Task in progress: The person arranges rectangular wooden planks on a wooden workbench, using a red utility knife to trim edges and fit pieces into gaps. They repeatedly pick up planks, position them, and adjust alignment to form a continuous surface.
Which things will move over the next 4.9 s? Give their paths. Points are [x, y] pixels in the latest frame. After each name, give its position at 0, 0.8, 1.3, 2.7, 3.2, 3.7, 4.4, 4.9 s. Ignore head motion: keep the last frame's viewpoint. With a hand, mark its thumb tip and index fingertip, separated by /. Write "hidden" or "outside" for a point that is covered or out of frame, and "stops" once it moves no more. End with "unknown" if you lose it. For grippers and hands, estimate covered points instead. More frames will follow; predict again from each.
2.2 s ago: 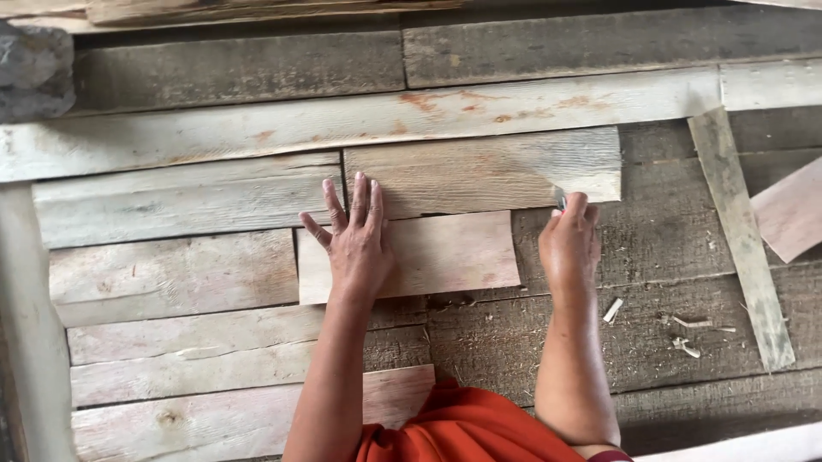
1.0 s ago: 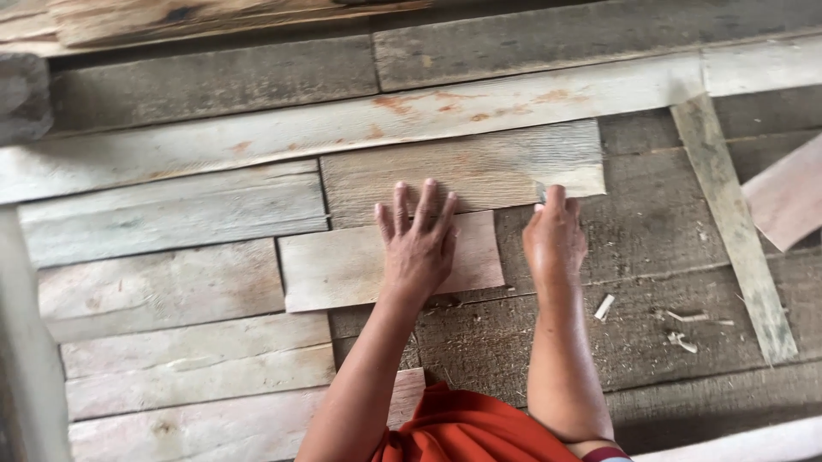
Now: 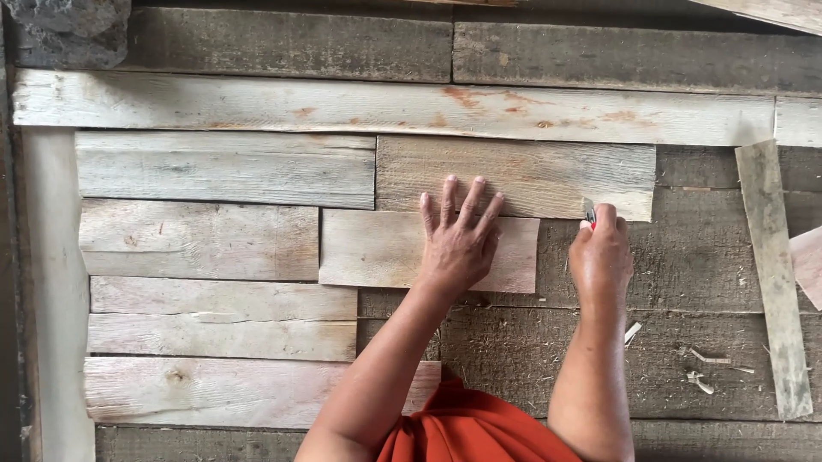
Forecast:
red utility knife: [590, 214] [589, 214] [595, 218] [443, 250] [403, 303] [388, 349] hidden hidden
left hand: [496, 236]/[503, 197] [497, 233]/[503, 195] [498, 234]/[503, 196] [410, 272]/[400, 235] [321, 340]/[299, 301] [328, 357]/[295, 330] [330, 381]/[297, 353] [271, 409]/[223, 396]
right hand: [592, 231]/[593, 216] [590, 232]/[593, 219] [593, 232]/[596, 220] [434, 273]/[439, 241] [397, 322]/[403, 304] [389, 378]/[385, 346] [404, 403]/[400, 369] [358, 423]/[354, 391]

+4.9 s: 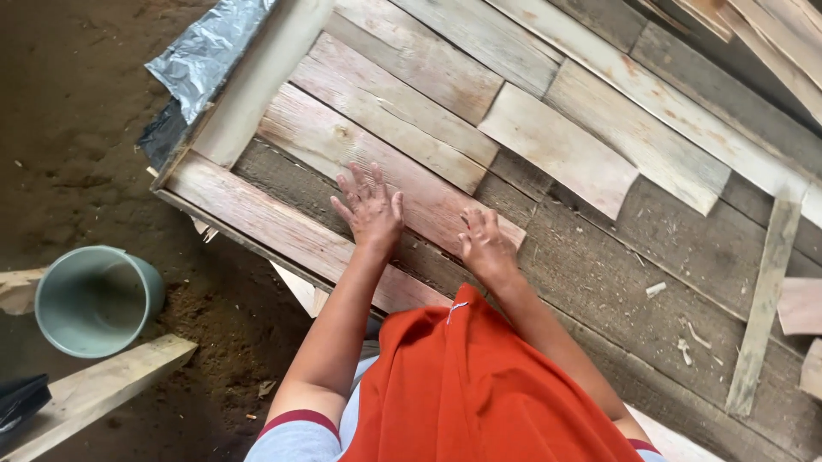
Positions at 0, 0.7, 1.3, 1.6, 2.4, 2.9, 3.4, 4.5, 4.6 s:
red utility knife: hidden [387, 158] [388, 159] [412, 187] [512, 247] [593, 303] [730, 385] outside outside
short pink veneer piece: [801, 305] [801, 305] [801, 305] [801, 305] [801, 305] [801, 305] [801, 305] outside outside
left hand: [402, 196]/[375, 167] [332, 142]/[301, 119] [334, 140]/[305, 116] [337, 143]/[307, 119] [463, 235]/[460, 198] [571, 338]/[567, 311] [678, 388]/[683, 359] [776, 425]/[773, 390] [771, 419]/[768, 386]
right hand: [462, 237]/[469, 215] [344, 170]/[333, 135] [344, 166]/[334, 135] [366, 189]/[355, 161] [508, 246]/[504, 231] [594, 310]/[594, 304] [720, 371]/[726, 365] outside outside

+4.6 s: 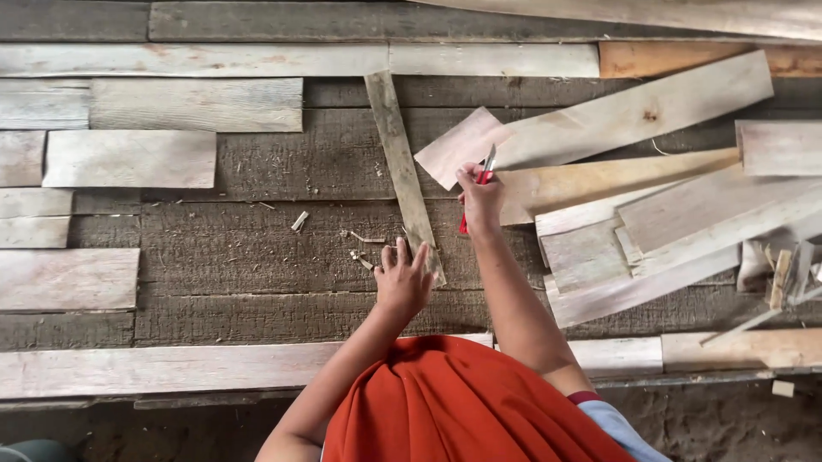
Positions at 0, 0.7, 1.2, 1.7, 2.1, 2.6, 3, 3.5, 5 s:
red utility knife: [478, 187] [525, 276] [524, 217] [508, 171] [516, 148] [401, 242] [409, 249] [445, 242] hidden
short pink veneer piece: [464, 148] [496, 302] [483, 299] stops
narrow grey wood strip: [403, 177] [403, 177] [403, 177] [403, 177] [403, 177] [403, 177] [403, 177] [403, 177] [374, 279]
white veneer plank with dark knot: [629, 115] [629, 115] [629, 115] [623, 121] [653, 105] [545, 167] [467, 184] [387, 213] [436, 156]
left hand: [430, 277]/[424, 246] [429, 251]/[439, 250] [474, 226]/[461, 201] [475, 218]/[462, 202] [480, 216]/[471, 203] [390, 241]/[391, 225] [350, 220]/[369, 209] [287, 254]/[297, 261] [357, 202]/[363, 204]
right hand: [460, 172]/[465, 170] [524, 283]/[511, 276] [517, 222]/[517, 215] [484, 165]/[494, 142] [501, 141]/[517, 117] [399, 229]/[413, 201] [390, 259]/[395, 249] [440, 250]/[447, 244] [445, 266]/[435, 244]

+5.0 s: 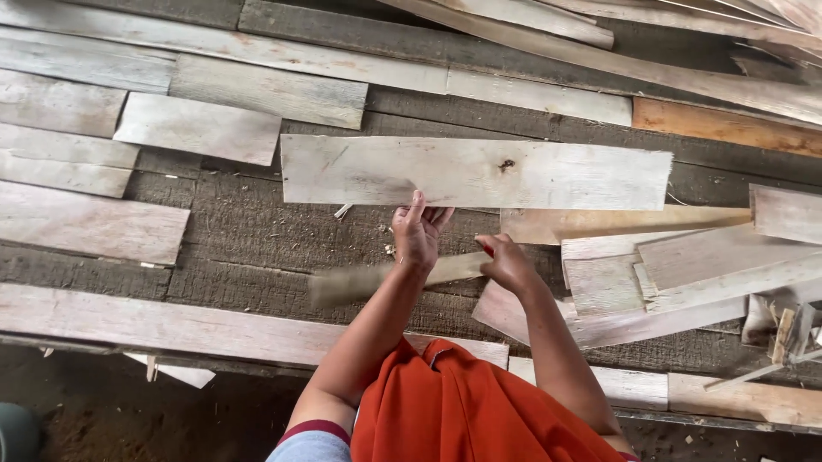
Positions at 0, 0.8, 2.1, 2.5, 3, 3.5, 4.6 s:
narrow grey wood strip: [405, 276] [433, 288] stops
white veneer plank with dark knot: [475, 172] [515, 127] [506, 116] stops
left hand: [417, 192]/[418, 197] [412, 165]/[411, 148] [415, 129]/[403, 112] stops
right hand: [483, 268]/[475, 246] [513, 142]/[514, 148] [508, 138]/[516, 145] stops

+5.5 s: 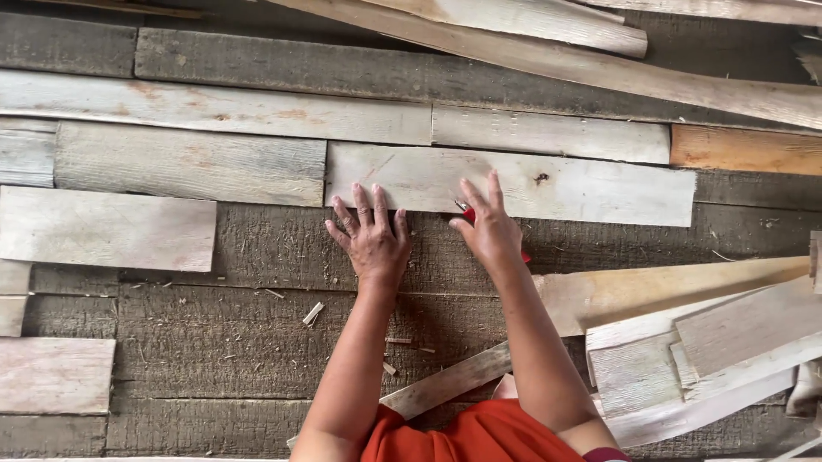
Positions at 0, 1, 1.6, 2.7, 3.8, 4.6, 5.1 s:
red utility knife: [475, 217] [475, 213] [474, 214] [475, 212] [498, 312] [559, 416] [606, 420]
short pink veneer piece: [506, 388] [506, 388] [506, 388] [506, 388] [506, 388] [528, 414] [569, 436]
narrow grey wood strip: [434, 385] [434, 385] [434, 385] [434, 385] [434, 385] [399, 400] [408, 416]
left hand: [401, 212]/[377, 187] [404, 211]/[378, 187] [403, 211]/[378, 185] [401, 211]/[376, 186] [429, 368]/[428, 356] [433, 411]/[426, 380] [448, 421]/[441, 388]
right hand: [453, 221]/[463, 182] [459, 211]/[466, 178] [456, 214]/[463, 178] [458, 215]/[465, 180] [494, 328]/[493, 314] [536, 419]/[552, 394] [583, 433]/[585, 421]

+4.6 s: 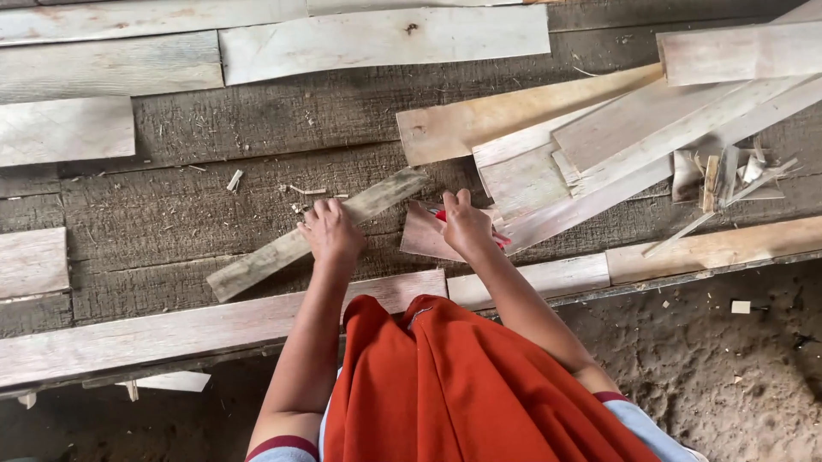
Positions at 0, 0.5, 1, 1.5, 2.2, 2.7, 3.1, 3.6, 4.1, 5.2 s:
red utility knife: [457, 222] [474, 189] [573, 205] [765, 161] [682, 127] [738, 100] [736, 94] [713, 118] [765, 137] [687, 178]
short pink veneer piece: [437, 234] [441, 202] [528, 176] [720, 164] [746, 163] stops
narrow grey wood strip: [317, 234] [325, 243] [433, 240] [640, 211] [648, 200] [648, 200] [648, 200] [648, 200] [648, 200] [650, 207]
long pinkish-grey veneer strip: [661, 105] [661, 105] [661, 105] [661, 105] [690, 87] [720, 69] [693, 76] [752, 23] [721, 25] [666, 56]
long pale veneer plank with pink end: [742, 53] [742, 53] [742, 53] [742, 53] [742, 53] [742, 53] [742, 53] outside outside outside
left hand: [347, 235]/[336, 211] [357, 235]/[349, 214] [489, 233]/[481, 201] [665, 226]/[670, 192] [612, 160]/[599, 123] [635, 107]/[602, 79] [589, 134]/[587, 124] [566, 100]/[557, 98] [565, 103]/[560, 100] [640, 210]/[639, 189]
right hand: [439, 229]/[448, 206] [456, 202]/[461, 199] [557, 174]/[567, 182] [750, 167]/[753, 164] [670, 116]/[674, 120] [732, 79]/[753, 83] [756, 63]/[751, 75] [781, 93]/[757, 90] [805, 113]/[791, 119] [683, 153]/[688, 161]

